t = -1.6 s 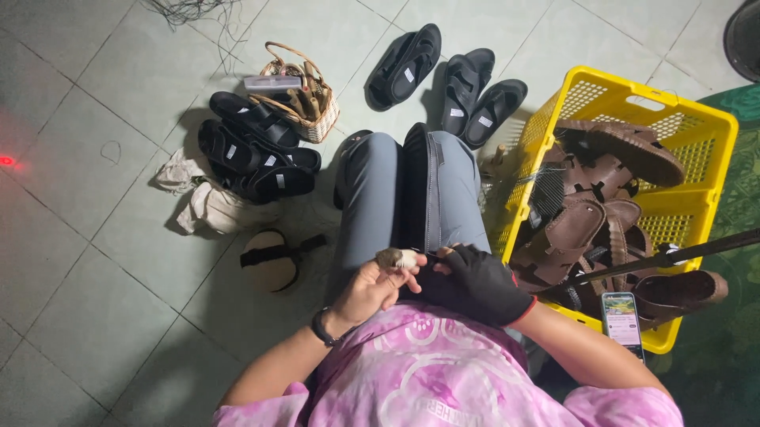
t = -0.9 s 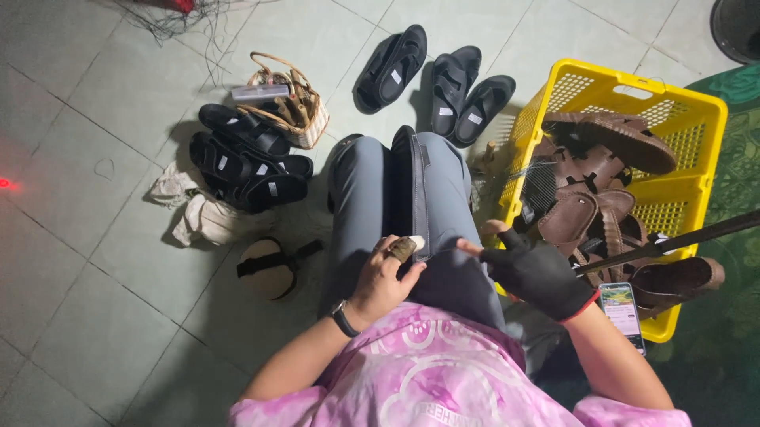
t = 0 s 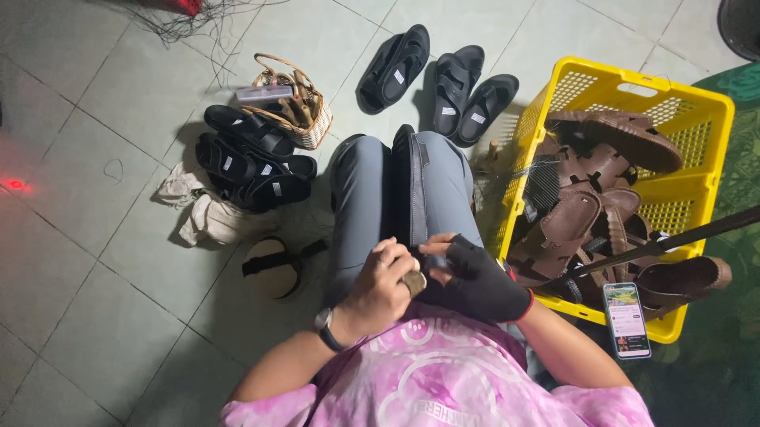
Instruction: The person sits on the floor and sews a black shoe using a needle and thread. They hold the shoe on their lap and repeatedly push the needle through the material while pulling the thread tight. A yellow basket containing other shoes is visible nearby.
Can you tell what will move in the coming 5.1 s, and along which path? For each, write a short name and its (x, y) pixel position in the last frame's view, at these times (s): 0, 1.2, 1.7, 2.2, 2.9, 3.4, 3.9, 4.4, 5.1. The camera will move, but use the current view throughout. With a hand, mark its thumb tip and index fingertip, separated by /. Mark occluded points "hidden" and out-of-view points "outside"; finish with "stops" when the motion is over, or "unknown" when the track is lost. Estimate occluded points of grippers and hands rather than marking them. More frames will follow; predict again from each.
metal sewing needle: (418, 248) (446, 275) (454, 277) (437, 253) (417, 256) (420, 255) (420, 254) (415, 256) (429, 260)
thin sewing thread: hidden (425, 265) (401, 259) (393, 255) hidden hidden (410, 262) (407, 260) (424, 260)
left hand: (420, 278)/(418, 282) (405, 264)/(390, 281) (383, 253)/(393, 260) (407, 276)/(375, 253) (417, 283)/(399, 232) (419, 275)/(402, 235) (415, 273)/(400, 268) (407, 270)/(399, 244) (417, 274)/(411, 276)
right hand: (430, 276)/(421, 262) (443, 279)/(434, 270) (446, 278)/(431, 270) (435, 272)/(423, 256) (437, 272)/(425, 258) (440, 280)/(427, 255) (438, 279)/(444, 265) (442, 278)/(435, 260) (451, 276)/(443, 266)

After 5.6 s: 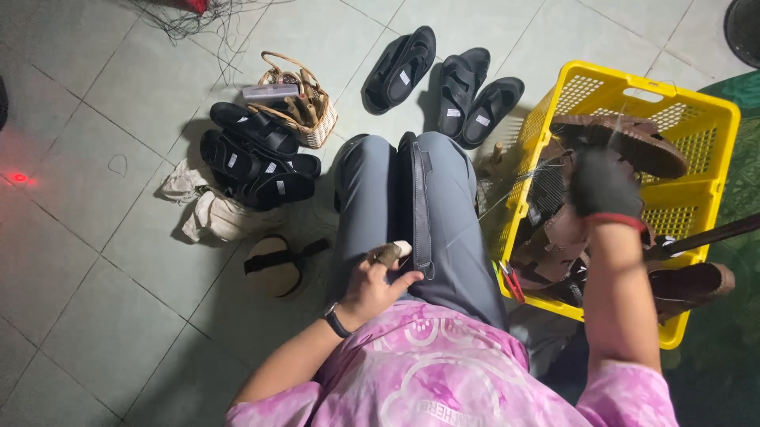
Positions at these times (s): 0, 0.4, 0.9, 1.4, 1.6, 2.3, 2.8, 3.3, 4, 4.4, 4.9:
metal sewing needle: (435, 264) (436, 265) (451, 254) (432, 245) (425, 247) (422, 248) (423, 249) (426, 248) (419, 252) (441, 254) (441, 237)
thin sewing thread: (493, 208) (419, 263) (406, 254) (397, 250) (376, 245) hidden hidden (414, 248) (412, 255) (436, 255) (456, 243)
left hand: (422, 277)/(405, 253) (407, 259)/(402, 271) (413, 268)/(401, 251) (395, 257)/(373, 246) (349, 222)/(339, 207) (422, 277)/(404, 231) (428, 268)/(411, 229) (412, 263)/(406, 260) (410, 263)/(402, 244) (428, 263)/(419, 258) (423, 276)/(413, 275)
right hand: (577, 161)/(578, 160) (444, 284)/(440, 260) (437, 272)/(435, 266) (436, 270)/(433, 255) (445, 270)/(432, 240) (449, 265)/(427, 246) (439, 269)/(431, 252) (442, 269)/(444, 253) (448, 278)/(441, 262) (474, 282)/(449, 260) (494, 239)/(489, 238)

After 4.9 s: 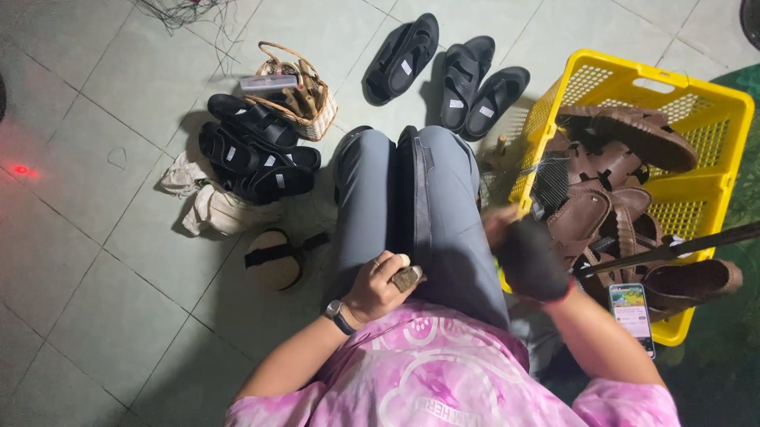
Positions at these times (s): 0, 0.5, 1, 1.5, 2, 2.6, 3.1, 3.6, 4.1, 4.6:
metal sewing needle: (442, 235) (442, 218) (434, 245) (448, 254) (431, 248) (421, 244) (422, 247) (430, 246) (419, 248) (431, 267)
thin sewing thread: (457, 241) (435, 235) (422, 251) (407, 253) (383, 242) hidden hidden (419, 250) (412, 251) (427, 262)
left hand: (424, 275)/(413, 273) (418, 268)/(391, 266) (410, 261)/(393, 272) (409, 259)/(402, 255) (360, 229)/(349, 222) (422, 278)/(405, 225) (419, 269)/(408, 229) (414, 271)/(412, 265) (407, 257)/(401, 235) (423, 261)/(410, 269)
right hand: (495, 237)/(490, 236) (460, 240)/(452, 209) (457, 270)/(443, 232) (439, 271)/(434, 266) (446, 264)/(432, 238) (443, 263)/(426, 244) (443, 268)/(430, 249) (441, 268)/(442, 252) (447, 268)/(434, 247) (451, 280)/(446, 268)

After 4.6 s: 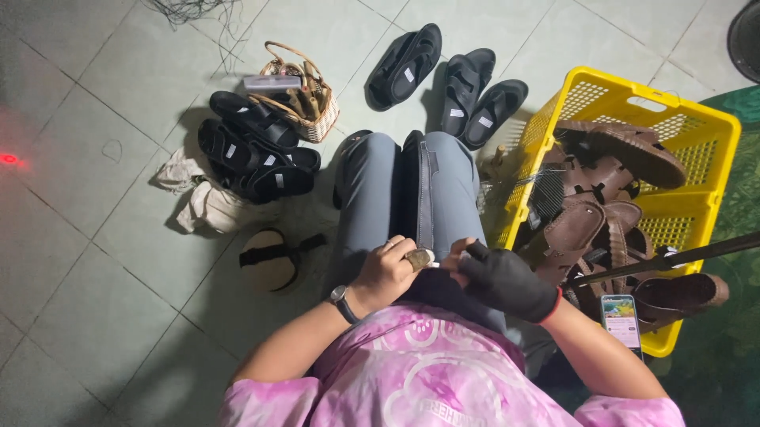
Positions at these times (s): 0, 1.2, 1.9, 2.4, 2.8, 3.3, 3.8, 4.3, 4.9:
metal sewing needle: (436, 264) (442, 258) (437, 231) (427, 238) (427, 240) (426, 240) (427, 240) (424, 240) (456, 236)
thin sewing thread: (432, 260) (402, 233) (386, 234) hidden hidden hidden (416, 240) (416, 238) (444, 244)
left hand: (427, 259)/(414, 266) (356, 195)/(379, 202) (375, 224)/(362, 227) (424, 270)/(408, 218) (418, 268)/(410, 223) (426, 265)/(414, 221) (434, 265)/(405, 245) (414, 244)/(409, 230) (431, 253)/(421, 243)
right hand: (456, 278)/(451, 267) (445, 272)/(438, 267) (447, 259)/(443, 240) (451, 256)/(432, 234) (454, 260)/(432, 237) (443, 259)/(433, 240) (449, 261)/(438, 236) (446, 260)/(434, 237) (490, 264)/(471, 241)

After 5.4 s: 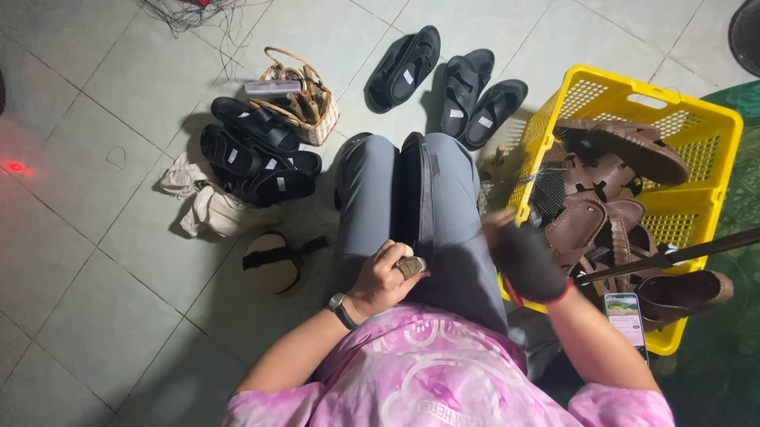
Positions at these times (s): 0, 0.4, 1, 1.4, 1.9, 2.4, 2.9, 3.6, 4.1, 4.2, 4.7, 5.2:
black sandal: (417, 204) (421, 205) (414, 209) (414, 209) (412, 217) (417, 219) (419, 216) (420, 215) (419, 215) stops
metal sewing needle: (454, 241) (454, 243) (454, 245) (443, 239) (432, 240) (447, 245) (428, 252) (430, 252) (429, 255) (430, 255) (422, 254) (443, 251)
thin sewing thread: (458, 242) (467, 226) (401, 243) (397, 239) hidden hidden hidden hidden hidden hidden (414, 252) (436, 257)
left hand: (430, 267)/(418, 268) (425, 258)/(400, 237) (379, 228)/(380, 246) (407, 253)/(376, 236) (426, 288)/(405, 222) (367, 233)/(362, 210) (426, 283)/(406, 225) (425, 282)/(412, 226) (431, 287)/(417, 227) (431, 285)/(413, 227) (406, 256)/(403, 242) (433, 270)/(420, 250)
right hand: (492, 244)/(493, 236) (505, 240)/(508, 214) (443, 260)/(436, 254) (435, 255)/(430, 247) (412, 260)/(419, 216) (471, 274)/(455, 241) (448, 269)/(433, 247) (452, 268)/(442, 253) (440, 280)/(435, 248) (437, 286)/(441, 251) (435, 274)/(433, 254) (482, 284)/(465, 262)

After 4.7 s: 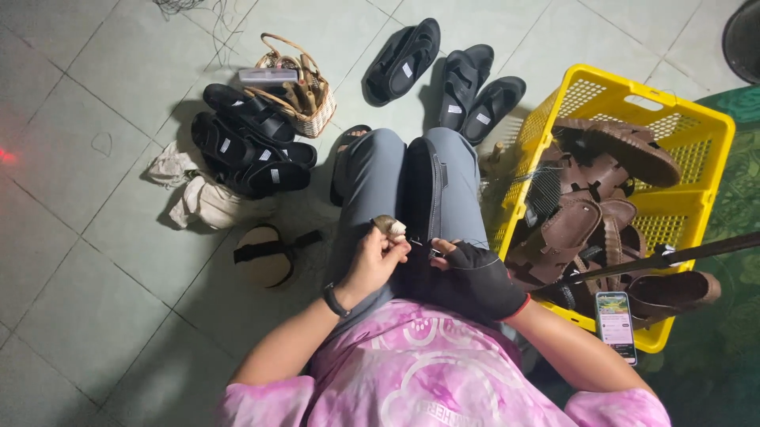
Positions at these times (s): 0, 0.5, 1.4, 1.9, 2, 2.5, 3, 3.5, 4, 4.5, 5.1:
metal sewing needle: (423, 246) (444, 243) (505, 164) (497, 220) (495, 231) (488, 279) (469, 280) (494, 244) (475, 249) (455, 253) (461, 246)
thin sewing thread: (414, 243) (437, 249) (470, 207) (483, 210) (466, 234) (465, 249) (462, 244) (464, 262) (525, 192) (433, 251) (419, 243)
left hand: (406, 248)/(403, 233) (434, 263)/(421, 241) (434, 270)/(416, 273) (428, 271)/(416, 235) (429, 272)/(414, 237) (429, 270)/(420, 232) (434, 270)/(422, 231) (442, 275)/(416, 212) (426, 279)/(409, 221) (421, 264)/(400, 265) (406, 244)/(407, 247)
right hand: (436, 267)/(434, 246) (482, 278)/(467, 255) (509, 192)/(520, 166) (531, 198)/(529, 157) (513, 249)/(497, 191) (504, 295)/(498, 272) (483, 303)/(470, 247) (494, 266)/(501, 256) (651, 112)/(678, 92) (451, 262)/(449, 254) (439, 259)/(439, 257)

